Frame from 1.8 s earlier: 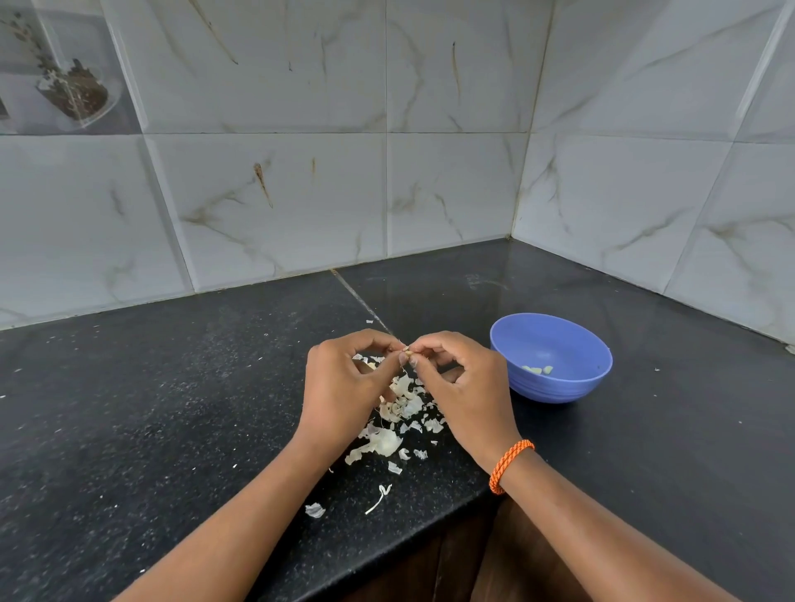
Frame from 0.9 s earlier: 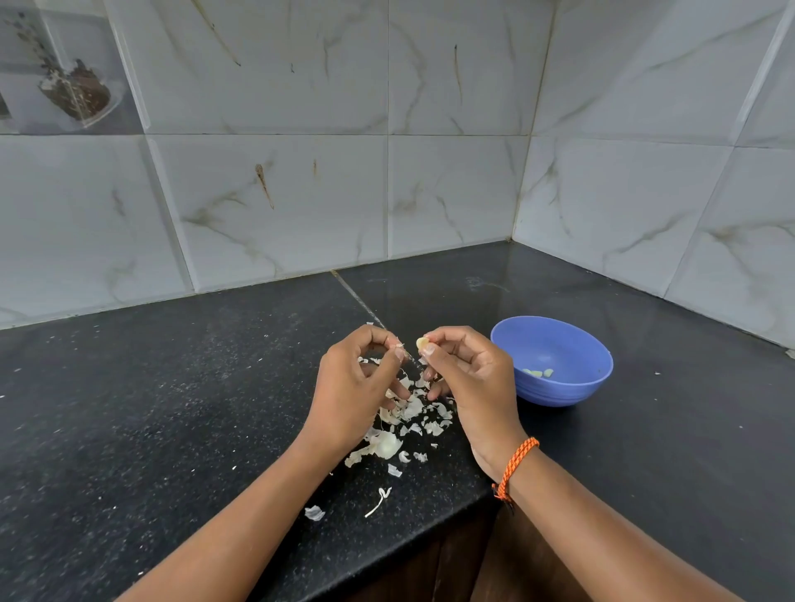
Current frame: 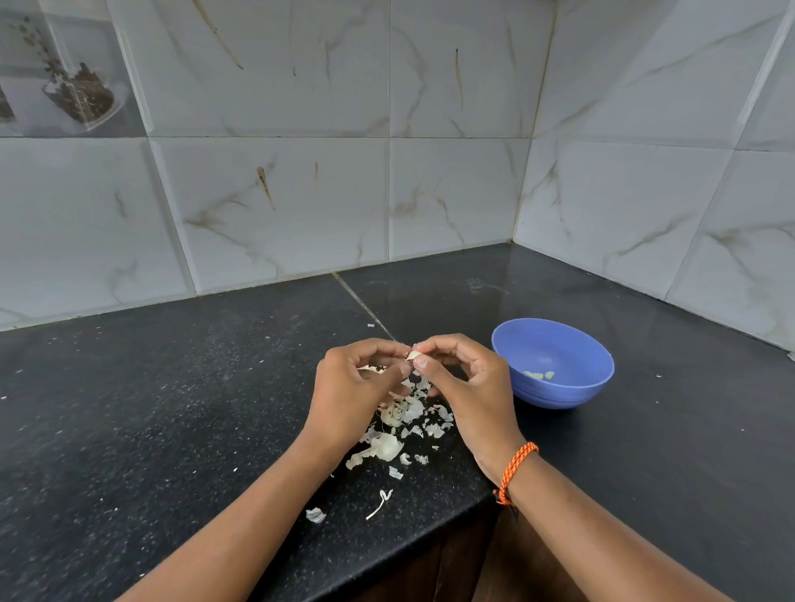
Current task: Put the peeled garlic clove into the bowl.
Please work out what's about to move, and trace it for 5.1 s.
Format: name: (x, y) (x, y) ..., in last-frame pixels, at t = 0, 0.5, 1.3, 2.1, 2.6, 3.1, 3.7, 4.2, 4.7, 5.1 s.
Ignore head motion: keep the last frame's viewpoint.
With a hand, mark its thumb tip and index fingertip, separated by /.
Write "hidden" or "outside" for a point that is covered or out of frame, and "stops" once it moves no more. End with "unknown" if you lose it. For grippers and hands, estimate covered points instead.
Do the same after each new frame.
left hand: (405, 363)/(408, 354) (405, 360)/(407, 358) (403, 363)/(408, 361) (405, 366)/(409, 365) (405, 361)/(403, 350) (410, 364)/(410, 345) (393, 352)/(404, 338) (395, 353)/(411, 342) (394, 356)/(392, 334) (391, 352)/(382, 333)
right hand: (421, 361)/(422, 354) (418, 364)/(413, 362) (418, 362)/(416, 367) (412, 370)/(415, 378) (418, 368)/(420, 375) (424, 359)/(418, 366) (428, 363)/(412, 354) (437, 356)/(418, 371) (415, 364)/(412, 344) (410, 375)/(403, 346)

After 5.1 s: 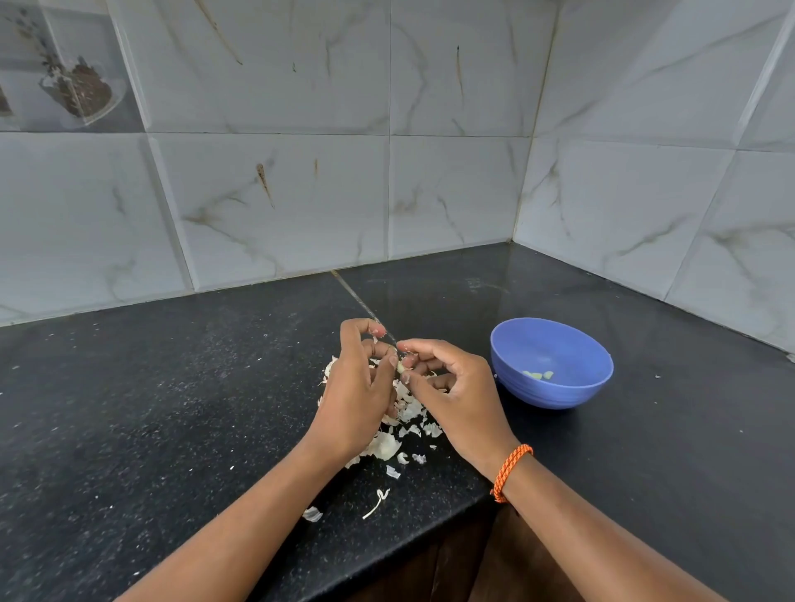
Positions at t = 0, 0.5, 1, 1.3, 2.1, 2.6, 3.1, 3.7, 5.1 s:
small pale garlic clove: (402, 367) (409, 358) (413, 359) (417, 355) (410, 359) (407, 362) (412, 361) (410, 362) (419, 360)
left hand: (389, 351)/(380, 331) (390, 351)/(387, 335) (397, 353)/(403, 359) (387, 360)/(404, 354) (406, 362)/(404, 362) (406, 364)/(401, 365) (403, 363)/(404, 363) (408, 366)/(403, 357) (404, 366)/(414, 355)
right hand: (408, 374)/(401, 345) (421, 361)/(405, 348) (422, 360)/(416, 343) (421, 360)/(420, 347) (417, 365)/(410, 348) (414, 366)/(409, 353) (419, 363)/(413, 350) (419, 363)/(418, 351) (427, 361)/(422, 353)

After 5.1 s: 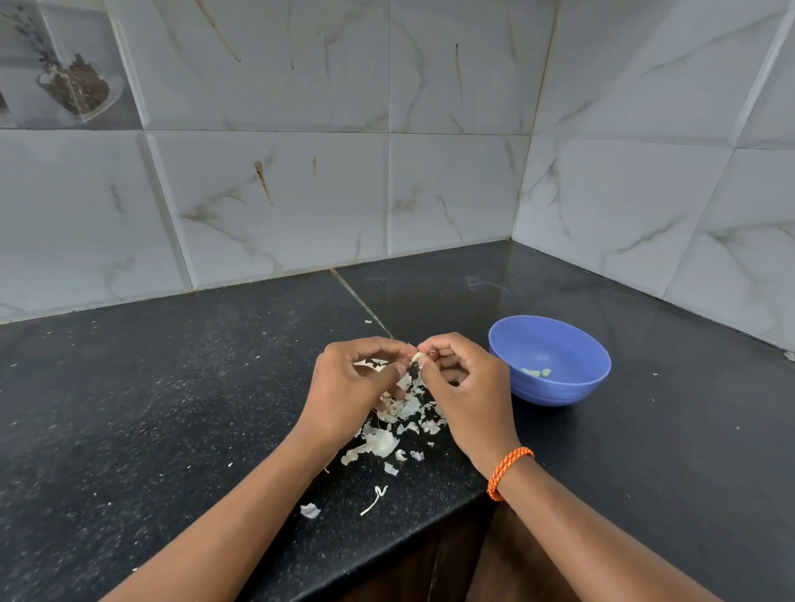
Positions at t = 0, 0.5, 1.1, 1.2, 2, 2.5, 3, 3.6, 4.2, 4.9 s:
left hand: (402, 363)/(412, 352) (399, 361)/(404, 362) (395, 356)/(398, 365) (395, 357)/(398, 365) (394, 357)/(406, 366) (400, 353)/(396, 357) (404, 357)/(401, 358) (398, 353)/(406, 365) (395, 348)/(401, 360) (411, 357)/(402, 356)
right hand: (425, 359)/(420, 350) (413, 362)/(413, 359) (410, 364)/(407, 357) (412, 363)/(409, 356) (413, 363)/(412, 344) (418, 360)/(414, 346) (418, 358)/(423, 342) (417, 356)/(420, 334) (405, 358)/(414, 330) (421, 353)/(415, 337)

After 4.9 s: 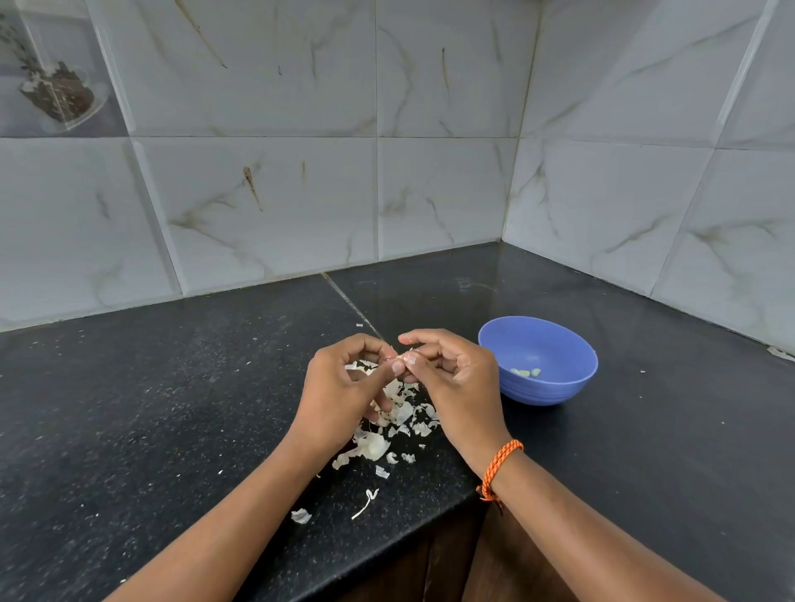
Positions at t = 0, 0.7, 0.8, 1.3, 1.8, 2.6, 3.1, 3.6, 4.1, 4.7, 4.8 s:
small pale garlic clove: (405, 357) (399, 355) (398, 351) (450, 323) hidden hidden hidden hidden hidden hidden hidden
garlic clove with papery skin: hidden hidden hidden hidden hidden hidden (364, 380) (358, 362) (368, 355) (408, 360) (416, 378)
left hand: (400, 359)/(392, 359) (390, 353)/(396, 352) (388, 352)/(396, 353) (383, 356)/(389, 358) (366, 348)/(372, 348) (321, 405)/(332, 398) (338, 408)/(346, 401) (357, 372)/(350, 365) (369, 351)/(375, 354) (361, 353)/(376, 351) (365, 358)/(380, 361)
right hand: (411, 356)/(405, 339) (411, 348)/(406, 322) (400, 356)/(402, 321) (459, 316)/(449, 298) (529, 313)/(507, 306) (324, 422)/(336, 422) (367, 382)/(365, 374) (372, 361)/(360, 361) (369, 354)/(371, 350) (415, 352)/(407, 349) (416, 373)/(408, 369)

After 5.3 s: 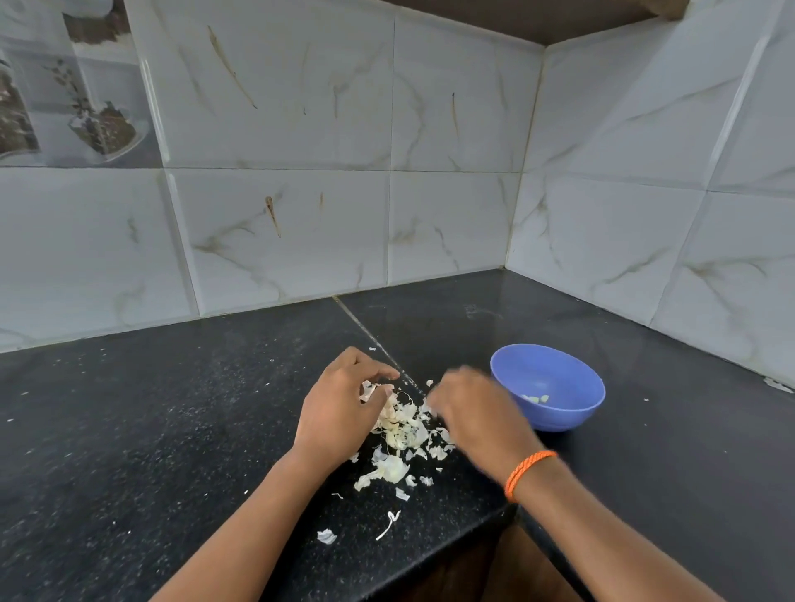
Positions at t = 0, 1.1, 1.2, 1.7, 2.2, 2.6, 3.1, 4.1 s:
left hand: (389, 383)/(399, 376) (415, 392)/(412, 395) (417, 393)/(412, 396) (412, 394)/(410, 399) (406, 388)/(409, 396) (411, 397)/(402, 392) (417, 391)/(413, 399) (408, 389)/(407, 398)
right hand: (448, 396)/(428, 404) (425, 390)/(424, 374) (424, 393)/(419, 371) (418, 393)/(411, 379) (432, 376)/(428, 364) (429, 386)/(426, 381) (430, 386)/(427, 383) (419, 396)/(415, 391)

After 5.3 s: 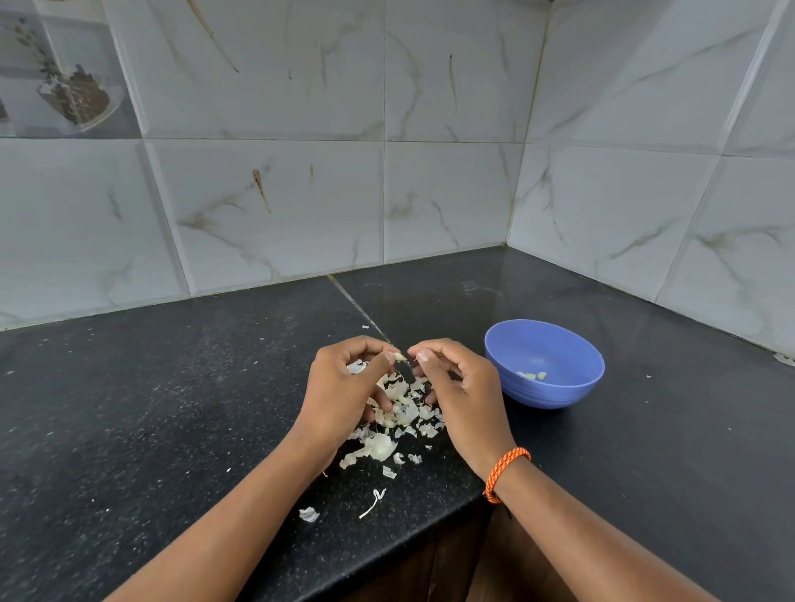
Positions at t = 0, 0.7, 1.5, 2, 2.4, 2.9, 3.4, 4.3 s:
left hand: (390, 354)/(398, 359) (399, 357)/(404, 367) (407, 359)/(400, 353) (396, 350)/(403, 361) (397, 352)/(405, 359) (399, 353)/(405, 357) stops
right hand: (428, 352)/(413, 352) (410, 365)/(408, 344) (416, 356)/(426, 330) (408, 365)/(411, 344) (410, 360)/(412, 353) (412, 360)/(415, 346) (404, 363)/(408, 354) (409, 364)/(408, 354)

